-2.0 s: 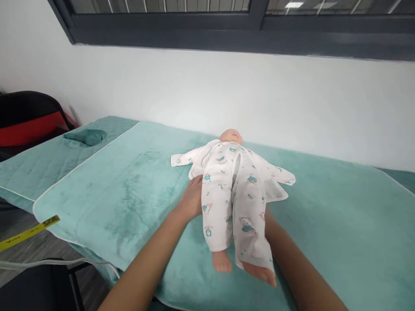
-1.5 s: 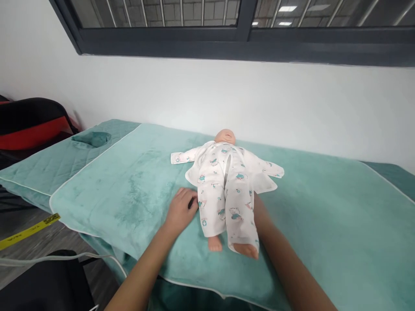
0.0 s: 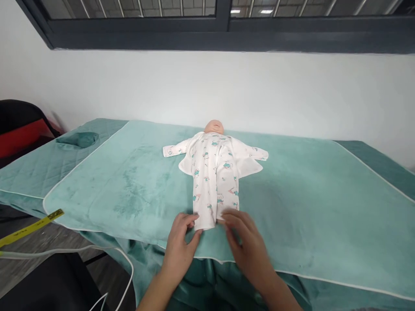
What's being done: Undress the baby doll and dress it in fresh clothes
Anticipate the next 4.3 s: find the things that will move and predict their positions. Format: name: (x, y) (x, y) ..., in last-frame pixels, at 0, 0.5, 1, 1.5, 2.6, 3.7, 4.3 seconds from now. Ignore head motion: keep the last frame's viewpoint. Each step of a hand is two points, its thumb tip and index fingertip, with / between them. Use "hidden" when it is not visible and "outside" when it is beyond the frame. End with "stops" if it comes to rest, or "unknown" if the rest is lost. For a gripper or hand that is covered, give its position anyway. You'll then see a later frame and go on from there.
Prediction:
left hand: (198, 229)/(200, 219) (224, 225)/(227, 213) (222, 226)/(225, 216) (225, 227)/(225, 217) (203, 231)/(207, 228) (207, 226)/(212, 215) (205, 227)/(207, 217)
right hand: (229, 229)/(222, 222) (232, 225)/(229, 223) (224, 225)/(227, 225) (238, 228)/(241, 236) (233, 239)/(235, 240) (229, 234)/(229, 221) (225, 230)/(222, 216)

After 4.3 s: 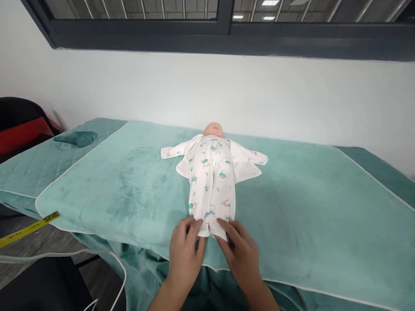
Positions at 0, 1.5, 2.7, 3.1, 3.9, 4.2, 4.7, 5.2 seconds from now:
white printed baby pants: (212, 186) (212, 187) (214, 185) (212, 186) (209, 209) stops
white printed baby shirt: (237, 158) (237, 158) (237, 158) (237, 158) (237, 162) (236, 161) (215, 153) (214, 157)
left hand: (200, 233)/(202, 222) (194, 180)/(198, 177) (205, 187)/(207, 175) (198, 179)/(198, 180) (176, 169)/(175, 167) (181, 170)/(176, 166) (178, 171)/(177, 167) (172, 171)/(173, 165)
right hand: (220, 237)/(218, 222) (226, 188)/(220, 184) (218, 186)/(219, 174) (219, 186)/(217, 178) (252, 178)/(253, 171) (249, 169)/(252, 171) (212, 170)/(210, 174) (223, 160)/(226, 170)

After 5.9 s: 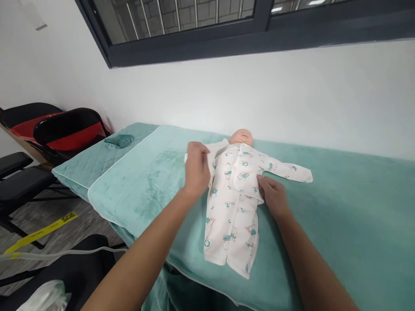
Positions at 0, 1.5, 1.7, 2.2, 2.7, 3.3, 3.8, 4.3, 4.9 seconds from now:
left hand: (202, 157)/(209, 155) (209, 173)/(212, 169) (207, 194)/(210, 182) (205, 192)/(206, 194) (204, 197)/(202, 199) (190, 164)/(188, 155) (183, 159)/(186, 156) (185, 162)/(189, 150) (184, 164)/(189, 156)
right hand: (257, 175)/(264, 192) (250, 200)/(264, 200) (254, 195)/(261, 200) (257, 208)/(261, 214) (268, 197)/(267, 210) (302, 177)/(309, 181) (310, 176)/(311, 181) (317, 175)/(319, 173) (289, 190)/(294, 178)

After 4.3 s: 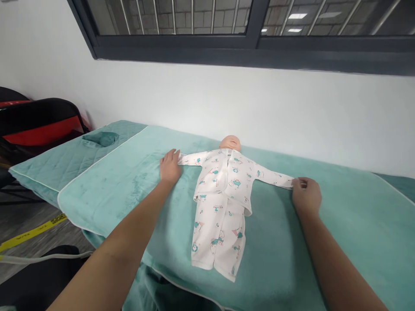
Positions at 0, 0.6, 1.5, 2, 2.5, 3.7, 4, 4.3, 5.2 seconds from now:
white printed baby pants: (219, 234) (219, 234) (218, 224) (217, 223) (227, 224) stops
white printed baby shirt: (225, 175) (224, 175) (227, 175) (227, 175) (227, 175) (232, 166) stops
left hand: (175, 165)/(179, 153) (174, 167)/(179, 159) (205, 259)/(214, 250) (199, 261)/(209, 259) (196, 185)/(194, 179) (232, 145)/(234, 147) (231, 143)/(233, 144) (234, 141)/(234, 142) (236, 142)/(234, 141)
right hand: (295, 181)/(297, 179) (272, 194)/(276, 183) (222, 269)/(226, 250) (237, 280)/(231, 276) (265, 206)/(266, 200) (234, 147)/(237, 150) (239, 143)/(239, 146) (236, 142)/(236, 144) (232, 148)/(233, 145)

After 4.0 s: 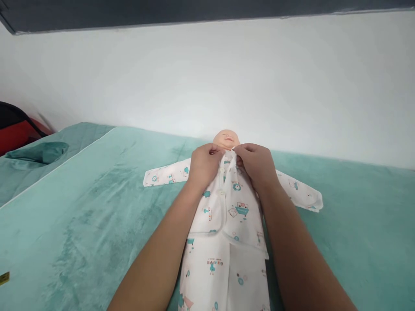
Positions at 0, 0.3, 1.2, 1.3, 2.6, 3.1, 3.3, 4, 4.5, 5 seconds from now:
left hand: (223, 154)/(225, 155) (226, 152)/(227, 152) (231, 153)/(226, 150) (228, 156)/(226, 150) (219, 158)/(219, 164) (222, 178)/(221, 178) (223, 177)/(221, 177) (221, 175)/(220, 180) (218, 175)/(222, 172) (219, 178)/(222, 173)
right hand: (235, 152)/(235, 158) (230, 152)/(230, 155) (225, 163)/(226, 157) (226, 164)/(225, 157) (228, 153)/(236, 164) (227, 183)/(231, 191) (231, 177)/(232, 184) (229, 178)/(228, 179) stops

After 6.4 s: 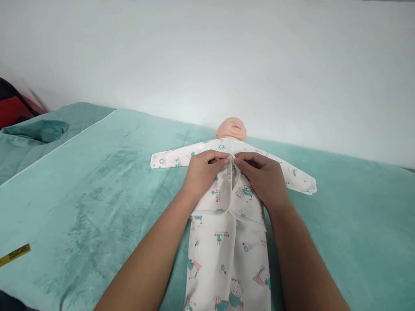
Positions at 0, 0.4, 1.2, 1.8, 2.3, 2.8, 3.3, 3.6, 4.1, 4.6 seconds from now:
left hand: (230, 160)/(231, 158) (229, 160)/(233, 158) (229, 161)/(228, 161) (229, 159)/(230, 157) (225, 167)/(230, 153) (223, 162)/(231, 157) (222, 165)/(228, 164) (228, 177)/(229, 180) (230, 179)/(229, 182) (234, 175)/(233, 176)
right hand: (237, 161)/(234, 161) (235, 163)/(232, 166) (236, 162)/(233, 159) (235, 167)/(232, 158) (235, 169)/(228, 158) (237, 166)/(233, 155) (236, 166)/(239, 169) (231, 187)/(248, 199) (236, 176)/(246, 194) (236, 173)/(239, 192)

